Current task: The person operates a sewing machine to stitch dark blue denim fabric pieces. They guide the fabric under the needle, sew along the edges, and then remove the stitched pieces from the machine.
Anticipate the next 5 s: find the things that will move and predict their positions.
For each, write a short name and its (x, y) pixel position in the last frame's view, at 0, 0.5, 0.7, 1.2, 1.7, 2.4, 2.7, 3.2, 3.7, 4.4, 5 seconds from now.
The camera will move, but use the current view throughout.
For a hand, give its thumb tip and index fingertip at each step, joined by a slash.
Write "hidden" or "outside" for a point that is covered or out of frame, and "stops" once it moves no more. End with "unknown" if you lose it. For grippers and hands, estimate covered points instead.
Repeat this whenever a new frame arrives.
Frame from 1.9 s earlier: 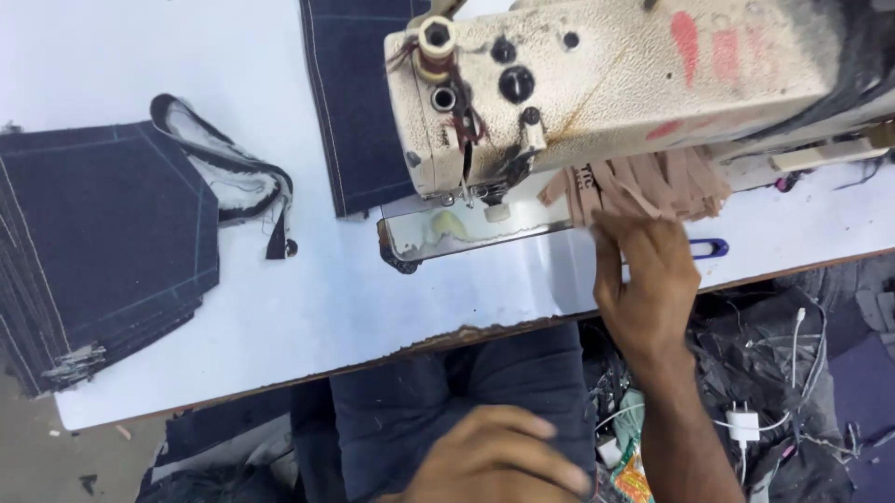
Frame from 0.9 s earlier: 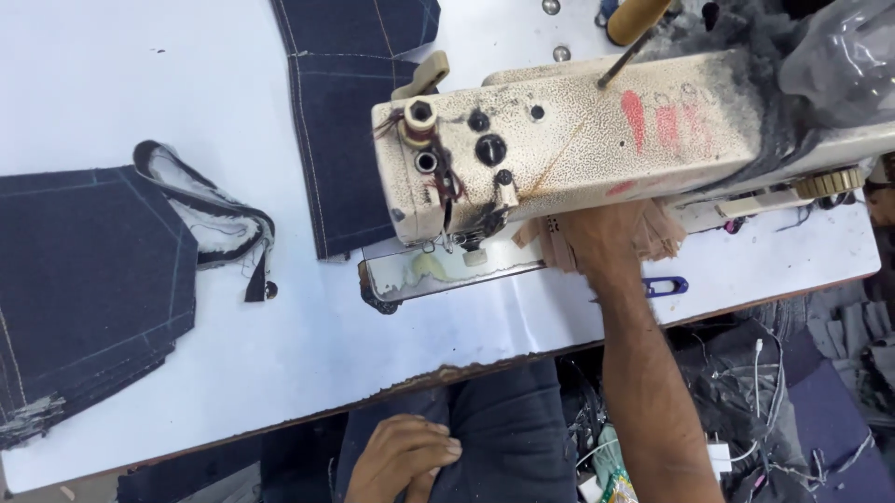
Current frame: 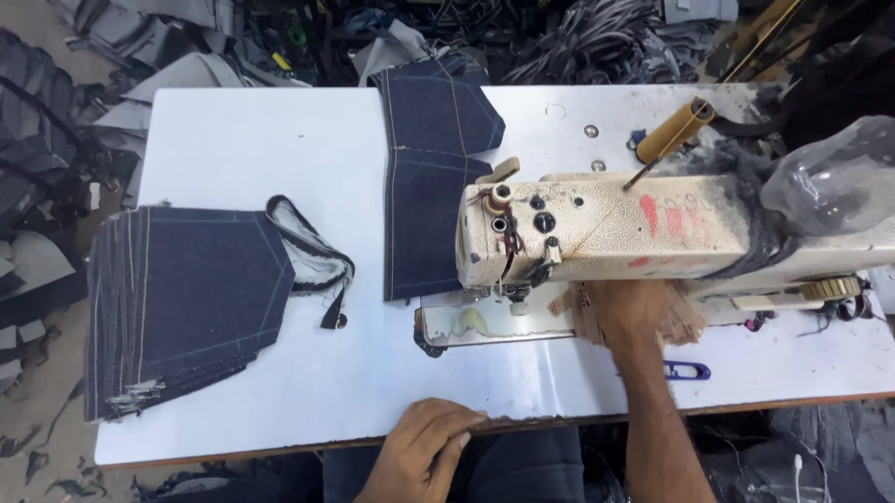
dark blue denim pocket piece: (207, 291) (207, 291) (207, 291) (207, 291) (207, 291) (207, 291) (207, 291) (207, 291) (207, 291) (195, 274) (395, 349)
tan fabric strip: hidden (533, 355) (480, 436) (453, 381) (450, 366) (453, 355) (457, 355) (458, 338) (457, 348) stops
left hand: (461, 440)/(475, 422) (469, 403)/(460, 359) (472, 396)/(468, 353) (450, 342)/(452, 325) (449, 328)/(459, 303) (437, 316)/(426, 284) (443, 306)/(445, 285) (448, 300)/(446, 276) (433, 318)/(449, 288) (153, 293)/(112, 274) (300, 349)/(287, 328)
right hand: (593, 266)/(616, 255) (532, 356)/(534, 354) (485, 401)/(483, 386) (460, 369)/(473, 353) (457, 342)/(470, 325) (451, 325)/(460, 293) (446, 328)/(466, 289) (452, 365)/(454, 329) (456, 354)/(455, 320) (441, 360)/(445, 316) (454, 380)/(459, 336)

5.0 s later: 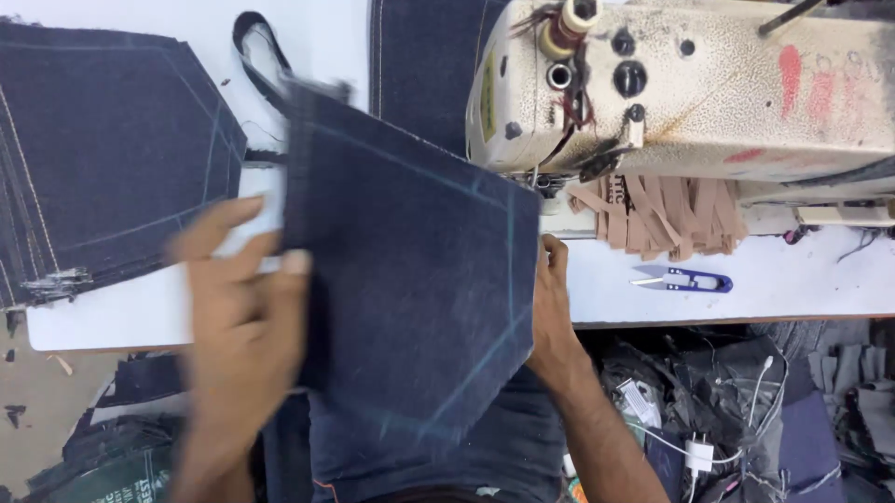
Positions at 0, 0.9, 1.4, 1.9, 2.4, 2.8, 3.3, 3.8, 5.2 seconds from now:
dark blue denim pocket piece: (408, 265) (425, 301) (450, 267) (455, 260) (462, 263) (462, 263) (453, 264) (450, 255) (462, 230)
stitched dark blue denim pocket piece: (431, 63) (431, 63) (431, 63) (431, 63) (431, 63) (431, 63) (431, 63) (431, 63) (463, 28)
left hand: (284, 258)/(264, 229) (374, 249)/(385, 245) (453, 209)/(462, 191) (445, 207)/(449, 195) (449, 204)/(451, 194) (452, 206)/(458, 191) (456, 222)/(460, 198) (463, 240)/(464, 194) (466, 218)/(472, 185)
right hand: (465, 295)/(476, 247) (452, 291)/(470, 226) (465, 299)/(477, 248) (467, 298)/(471, 264) (467, 301)/(470, 266) (467, 303)/(471, 267) (468, 298)/(468, 262) (526, 250)/(533, 213) (489, 234)/(492, 194)

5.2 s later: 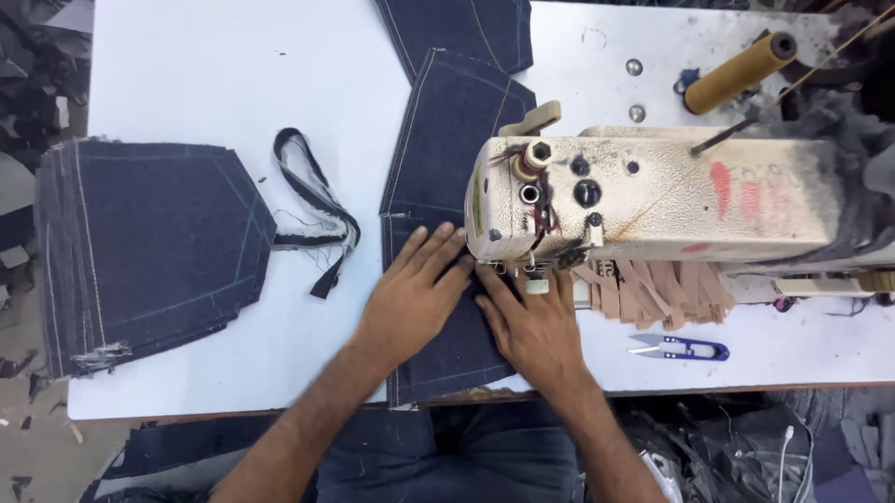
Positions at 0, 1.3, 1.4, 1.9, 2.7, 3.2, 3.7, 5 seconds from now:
dark blue denim pocket piece: (454, 305) (441, 301) (445, 294) (436, 286) (438, 290) (436, 291) (436, 287) (439, 222)
stitched dark blue denim pocket piece: (450, 140) (423, 228) (423, 228) (423, 228) (423, 228) (423, 228) (423, 228) hidden
left hand: (460, 290)/(465, 261) (441, 365)/(445, 346) (445, 376)/(451, 360) (440, 379)/(444, 361) (439, 391)/(443, 365) (451, 398)/(451, 369) (447, 393)/(453, 371) (440, 308)/(452, 293)
right hand: (481, 305)/(483, 269) (461, 414)/(469, 380) (457, 413)/(464, 380) (456, 404)/(468, 382) (470, 399)/(479, 379) (478, 402)/(479, 374) (480, 405)/(478, 377) (462, 341)/(474, 304)

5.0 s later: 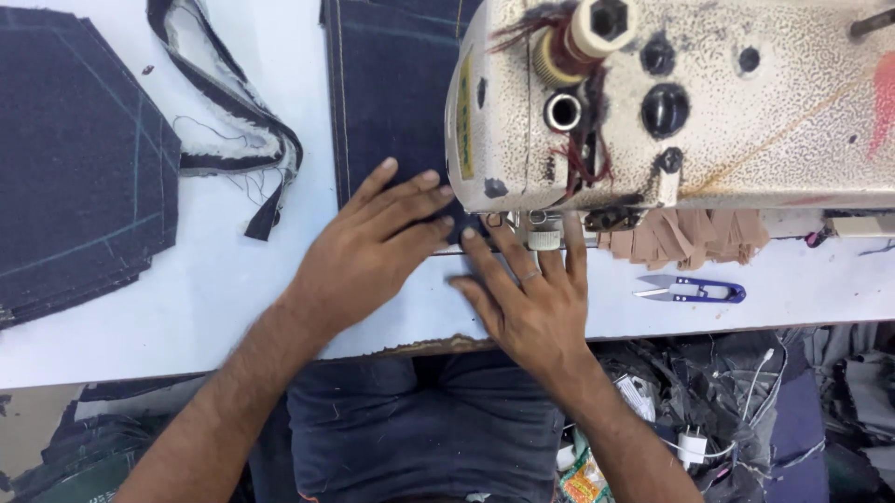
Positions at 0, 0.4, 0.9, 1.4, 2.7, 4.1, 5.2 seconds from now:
dark blue denim pocket piece: (427, 133) (414, 58) (409, 41) (419, 77) stops
left hand: (428, 244)/(443, 227) (433, 188)/(439, 160) (425, 170)/(426, 152) (417, 245)/(422, 232) stops
right hand: (455, 283)/(470, 240) (455, 235)/(475, 203) (476, 223)/(496, 203) (649, 216)/(660, 195) (640, 148)/(658, 139) (640, 162)/(672, 142) (632, 164)/(673, 135)

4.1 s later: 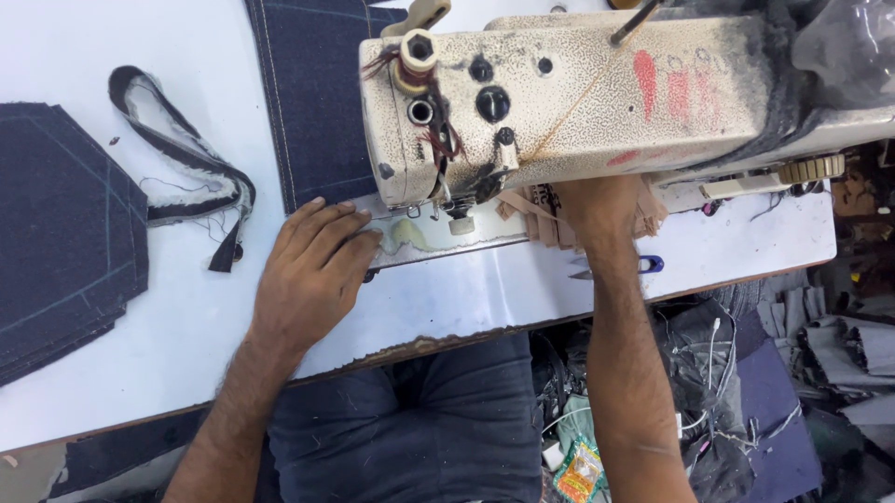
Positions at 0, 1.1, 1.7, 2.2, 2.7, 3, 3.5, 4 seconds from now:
tan fabric strip: hidden hidden hidden hidden hidden (494, 401) (412, 308) (396, 279)
left hand: (369, 252)/(373, 240) (374, 252)/(375, 240) (374, 252)/(375, 240) (373, 251)/(375, 239) (465, 382)/(458, 341) (474, 422)/(476, 402) (391, 268)/(388, 256) (390, 241)/(382, 230)
right hand: (555, 161)/(576, 140) (547, 163)/(575, 135) (545, 167)/(577, 133) (566, 154)/(584, 134) (571, 356)/(577, 357) (494, 404)/(506, 387) (423, 348)/(435, 306) (394, 322)/(387, 289)

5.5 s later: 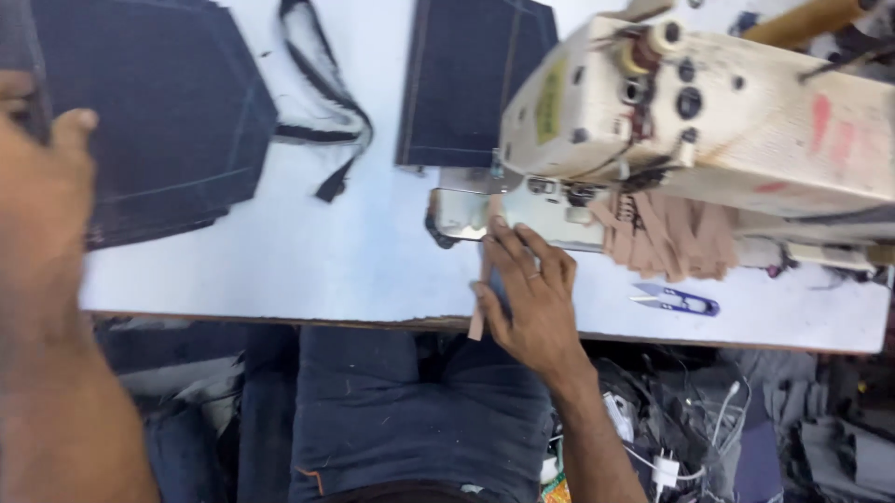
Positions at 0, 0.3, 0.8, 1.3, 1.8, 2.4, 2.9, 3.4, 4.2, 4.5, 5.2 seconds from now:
dark blue denim pocket piece: (151, 105) (181, 113) (422, 225) (454, 248) (485, 294) (498, 260) (496, 258) (498, 261) (489, 252) (490, 240) (489, 234)
tan fabric strip: (485, 265) (492, 269) (491, 264) (494, 254) (496, 245) hidden hidden hidden hidden hidden hidden
left hand: (96, 118)/(57, 101) (84, 121)/(70, 112) (359, 249)/(337, 257) (429, 219)/(436, 172) (454, 260)/(463, 244) (485, 211)/(495, 196) (485, 203)/(494, 190) (480, 198)/(499, 186) (491, 236)/(500, 197) (490, 226)/(498, 184) (489, 220)/(497, 186)
right hand: (484, 283)/(497, 242) (484, 289)/(497, 243) (492, 291)/(500, 246) (491, 301)/(500, 258) (477, 308)/(494, 251) (480, 311)/(493, 264) (483, 309)/(493, 264) (482, 312)/(493, 265) (531, 254)/(541, 216) (502, 249)/(511, 206) (507, 242)/(517, 201)

